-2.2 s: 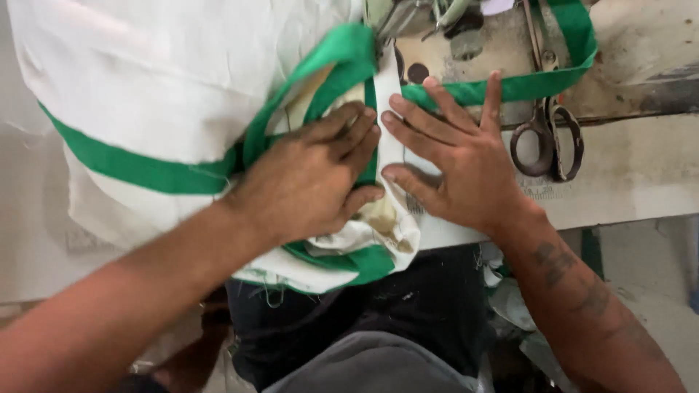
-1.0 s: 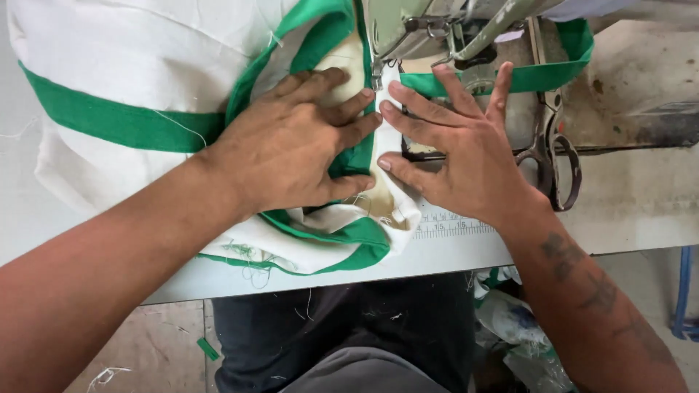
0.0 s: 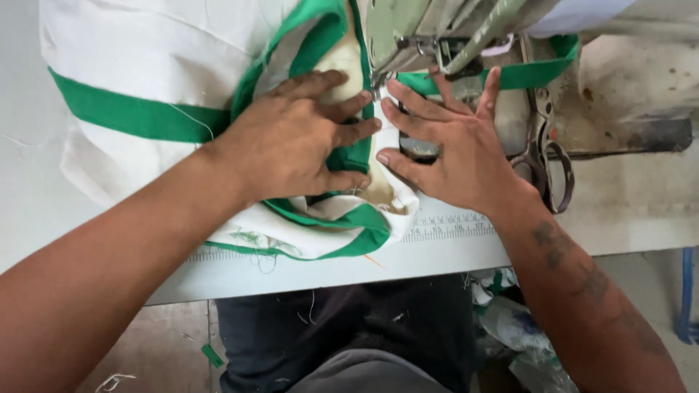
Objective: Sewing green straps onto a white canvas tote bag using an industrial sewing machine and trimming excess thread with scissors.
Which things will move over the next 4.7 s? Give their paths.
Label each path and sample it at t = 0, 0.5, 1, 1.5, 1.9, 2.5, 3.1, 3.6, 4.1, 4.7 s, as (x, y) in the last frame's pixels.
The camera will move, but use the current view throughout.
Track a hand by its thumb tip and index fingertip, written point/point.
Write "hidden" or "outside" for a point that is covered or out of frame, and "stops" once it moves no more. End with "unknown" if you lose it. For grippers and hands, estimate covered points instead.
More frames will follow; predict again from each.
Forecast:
white canvas tote bag with green straps: (224, 98) (225, 105) (239, 71) (212, 119) (144, 157) (187, 147) (186, 129) (185, 128) (178, 120) (184, 127)
left hand: (362, 187)/(373, 122) (371, 187)/(368, 145) (332, 243)/(332, 152) (147, 259)/(344, 215) outside/(426, 364) (346, 371)/(370, 248) (343, 196)/(344, 182) (363, 182)/(381, 137) (378, 182)/(377, 139) (377, 220)/(373, 199)
right hand: (386, 158)/(381, 107) (391, 168)/(393, 133) (462, 182)/(470, 144) (366, 346)/(392, 322) (376, 320)/(364, 276) (397, 204)/(423, 203) (399, 223)/(416, 218) (389, 230)/(382, 199) (405, 206)/(421, 199) (401, 211)/(416, 196)

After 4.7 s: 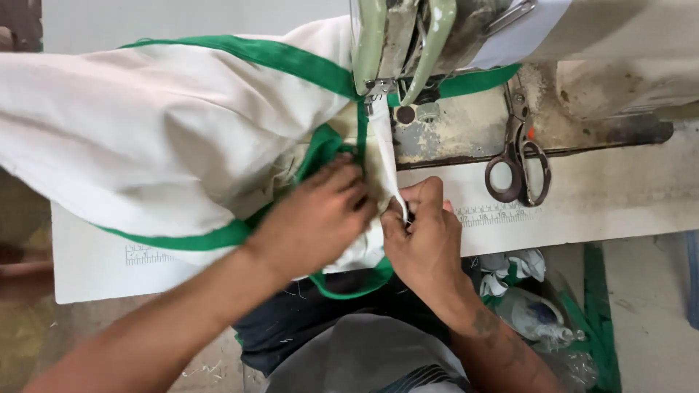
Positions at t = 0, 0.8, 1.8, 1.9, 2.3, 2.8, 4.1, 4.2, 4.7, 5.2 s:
white canvas tote bag with green straps: (218, 153) (217, 139) (217, 146) (215, 145) (217, 149) (220, 146) (186, 144) (178, 204) (234, 216) (236, 209)
left hand: (370, 218)/(368, 202) (321, 161)/(325, 160) (358, 177)/(380, 141) (357, 184)/(372, 145) (352, 181)/(372, 146) (353, 184)/(368, 147) (248, 301)/(275, 247) outside/(331, 376) (197, 349)/(249, 260) (346, 270)/(357, 224)
right hand: (393, 210)/(405, 197) (381, 224)/(386, 207) (378, 233)/(378, 187) (376, 236)/(376, 185) (374, 183)/(373, 137) (370, 180)/(368, 134) (319, 281)/(315, 210) (334, 323)/(314, 278) (349, 325)/(350, 314) (376, 229)/(395, 220)

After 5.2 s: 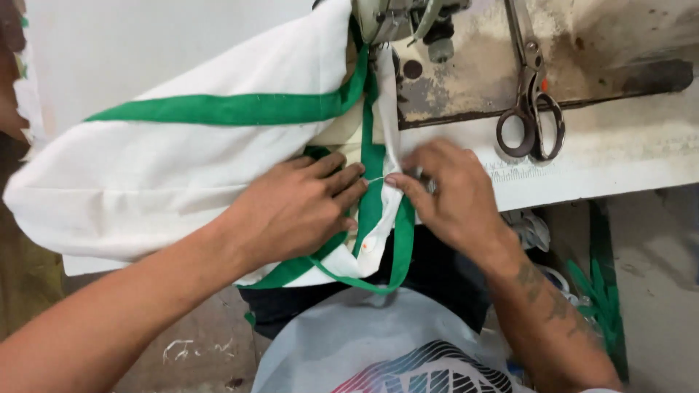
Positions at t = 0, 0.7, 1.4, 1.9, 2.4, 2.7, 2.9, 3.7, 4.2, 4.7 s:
white canvas tote bag with green straps: (240, 164) (232, 170) (248, 168) (250, 178) (256, 182) (248, 173) (251, 175) (265, 173) (254, 171) (251, 170)
left hand: (356, 226)/(365, 179) (398, 296)/(389, 288) (365, 196)/(378, 136) (376, 205)/(380, 141) (371, 182)/(369, 150) (370, 178)/(370, 147) (375, 180)/(377, 143) (387, 204)/(389, 138) (383, 202)/(387, 138) (388, 259)/(375, 207)
right hand: (387, 180)/(406, 171) (446, 203)/(455, 172) (397, 212)/(410, 187) (389, 214)/(402, 192) (421, 206)/(416, 180) (397, 216)/(389, 178) (391, 215)/(389, 181) (482, 193)/(474, 186) (388, 173)/(387, 117) (383, 171)/(385, 117)

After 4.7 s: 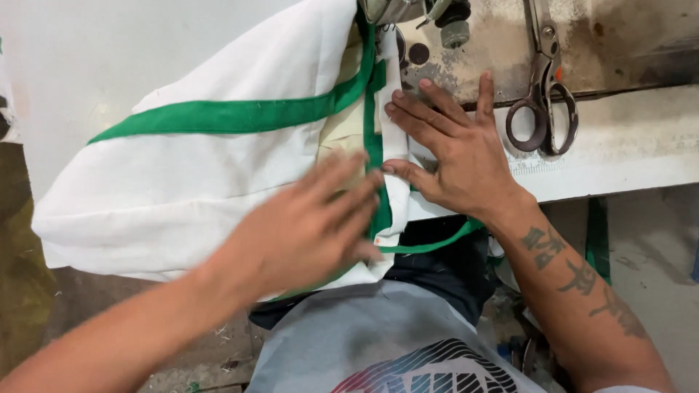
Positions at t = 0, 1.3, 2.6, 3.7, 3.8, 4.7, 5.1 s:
white canvas tote bag with green straps: (240, 164) (244, 178) (260, 158) (264, 162) (257, 164) (250, 158) (240, 143)
left hand: (387, 262)/(374, 204) (392, 175)/(380, 156) (364, 149)/(378, 114) (370, 171)/(385, 123) (373, 173)/(379, 126) (354, 170)/(368, 118) (356, 152)/(369, 97)
right hand: (382, 166)/(387, 106) (405, 239)/(376, 220) (406, 234)/(381, 210) (399, 145)/(390, 104) (388, 153)/(385, 106) (382, 156)/(379, 107) (379, 138)/(379, 91)

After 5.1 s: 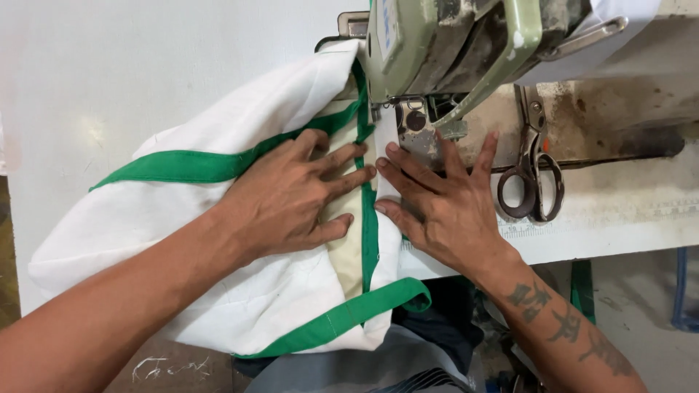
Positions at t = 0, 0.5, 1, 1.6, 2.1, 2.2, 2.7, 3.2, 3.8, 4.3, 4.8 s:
white canvas tote bag with green straps: (240, 210) (241, 190) (238, 175) (242, 197) (242, 194) (245, 198) (248, 193) (242, 200) stops
left hand: (355, 221)/(369, 166) (357, 201)/(367, 142) (372, 314)/(370, 299) (392, 242)/(392, 223) (348, 219)/(364, 172) (348, 230)/(368, 171) (347, 225)/(365, 185) (350, 229)/(372, 180) (348, 232)/(375, 184) (333, 225)/(381, 184) (349, 240)/(374, 184)
right hand: (378, 205)/(378, 161) (376, 183)/(375, 140) (382, 172)/(376, 131) (420, 265)/(390, 247) (419, 274)/(389, 245) (417, 279)/(385, 245) (411, 284)/(382, 256) (487, 189)/(471, 187) (405, 266)/(379, 243) (405, 266)/(380, 246) (400, 258)/(391, 234)

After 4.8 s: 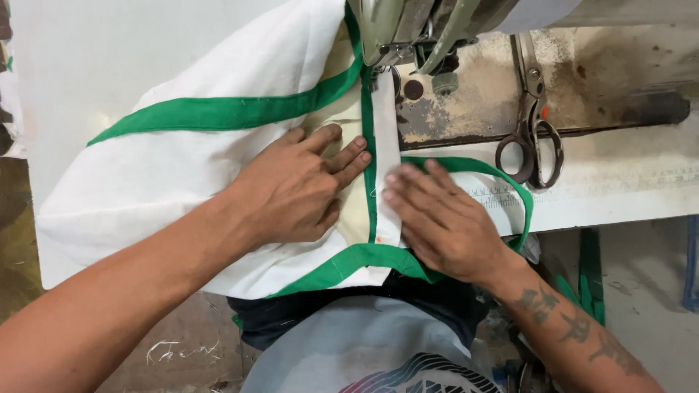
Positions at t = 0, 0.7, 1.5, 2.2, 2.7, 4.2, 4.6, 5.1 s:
white canvas tote bag with green straps: (240, 164) (241, 165) (250, 168) (254, 173) (242, 167) (240, 137) (233, 130) (230, 138)
left hand: (345, 206)/(369, 150) (342, 201)/(370, 156) (345, 209)/(370, 155) (339, 207)/(379, 166) (337, 202)/(376, 160) (367, 153)/(371, 93) (365, 237)/(361, 232) (382, 243)/(374, 238)
right hand: (395, 222)/(385, 194) (386, 246)/(379, 243) (386, 274)/(365, 236) (419, 267)/(389, 238) (382, 193)/(378, 149) (378, 165)/(376, 118) (378, 154)/(375, 107) (400, 215)/(368, 199)

